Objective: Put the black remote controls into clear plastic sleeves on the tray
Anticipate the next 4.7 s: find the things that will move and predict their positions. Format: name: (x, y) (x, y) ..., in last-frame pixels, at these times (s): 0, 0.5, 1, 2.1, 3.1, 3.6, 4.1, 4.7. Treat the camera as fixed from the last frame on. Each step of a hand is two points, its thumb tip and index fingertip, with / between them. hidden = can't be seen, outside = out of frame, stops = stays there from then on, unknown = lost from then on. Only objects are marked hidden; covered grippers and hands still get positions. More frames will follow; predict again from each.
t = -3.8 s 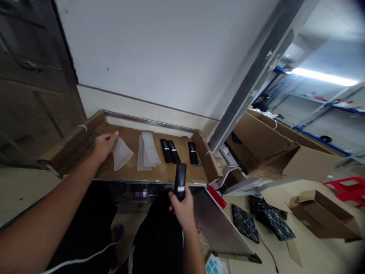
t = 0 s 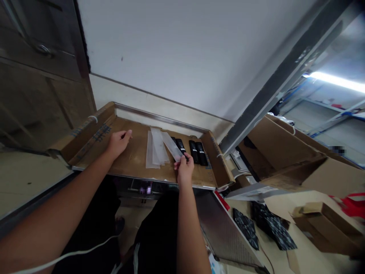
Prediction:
clear plastic sleeve: (172, 148) (167, 145) (165, 146) (163, 146) (154, 150) (146, 165) (144, 163) (139, 163)
right hand: (182, 154)/(183, 154) (173, 154)/(172, 155) (170, 155)/(170, 156) (171, 156)/(170, 156) (171, 161)/(169, 159) (176, 167)/(172, 161) (170, 164)/(169, 153) (161, 160)/(158, 151)

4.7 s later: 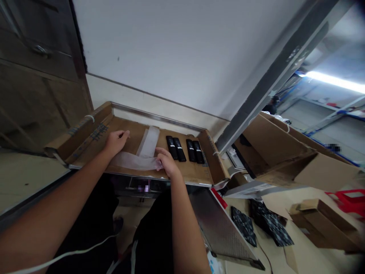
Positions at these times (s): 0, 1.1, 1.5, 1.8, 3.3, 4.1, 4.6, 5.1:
clear plastic sleeve: (136, 161) (137, 160) (137, 158) (136, 158) (138, 159) (123, 156) stops
right hand: (158, 158)/(155, 149) (163, 157)/(162, 155) (163, 156)/(162, 152) (161, 154)/(162, 151) (159, 153)/(163, 154) (161, 152)/(158, 153) (154, 156)/(154, 158) unknown

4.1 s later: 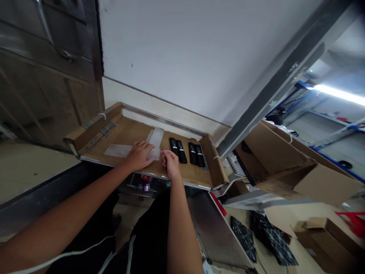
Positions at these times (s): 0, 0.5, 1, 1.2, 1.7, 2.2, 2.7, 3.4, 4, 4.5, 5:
clear plastic sleeve: (129, 152) (128, 152) (127, 151) (127, 151) (129, 153) (130, 151) (137, 148) (133, 153) (129, 150) stops
left hand: (153, 157)/(154, 150) (153, 157)/(155, 149) (153, 158)/(155, 150) (153, 158)/(155, 152) (153, 157)/(155, 152) (152, 156)/(154, 151) (129, 148)/(131, 145) (154, 157)/(160, 151) (151, 152)/(155, 150) stops
right hand: (164, 151)/(161, 153) (157, 154)/(157, 156) unknown

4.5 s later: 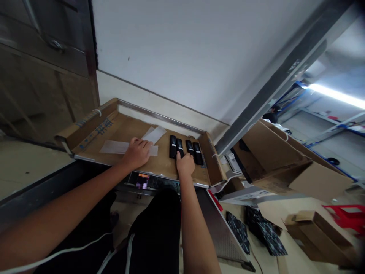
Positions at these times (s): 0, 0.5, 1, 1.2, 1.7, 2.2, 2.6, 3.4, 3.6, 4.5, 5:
clear plastic sleeve: (126, 148) (126, 148) (126, 147) (126, 147) (126, 147) (126, 147) (127, 145) (130, 144) (130, 141) (134, 134) (137, 137)
black remote control: (180, 149) (181, 150) (186, 149) (182, 151) (174, 158) (172, 158) (164, 156) (157, 153) (157, 151) (153, 149) (149, 149)
left hand: (149, 150)/(153, 146) (149, 150)/(153, 147) (149, 152)/(153, 145) (149, 151)/(152, 145) (150, 152)/(152, 147) (151, 153)/(153, 148) (151, 155)/(154, 150) (154, 159)/(159, 149) (154, 155)/(154, 151) (148, 151)/(148, 152) (147, 153)/(147, 154)
right hand: (179, 153)/(184, 156) (179, 157)/(187, 156) (187, 152)/(187, 156) (191, 154)/(189, 161) (187, 158)/(188, 164) (185, 158)/(185, 162) (177, 157)/(175, 162) (165, 152)/(162, 157) (165, 153)/(162, 156) (157, 158)/(155, 154) (154, 154)/(151, 154)

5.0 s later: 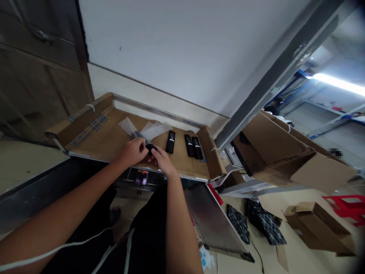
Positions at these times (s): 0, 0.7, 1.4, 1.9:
clear plastic sleeve: (132, 132) (136, 141) (139, 145) (137, 147)
black remote control: (145, 144) (136, 141) (137, 143) (134, 145)
left hand: (144, 148)/(144, 149) (152, 155)/(152, 155) (135, 145)/(134, 145) (137, 154)/(146, 142)
right hand: (151, 149)/(148, 149) (149, 154)/(152, 152) (148, 153)/(151, 151) (144, 153)/(146, 150)

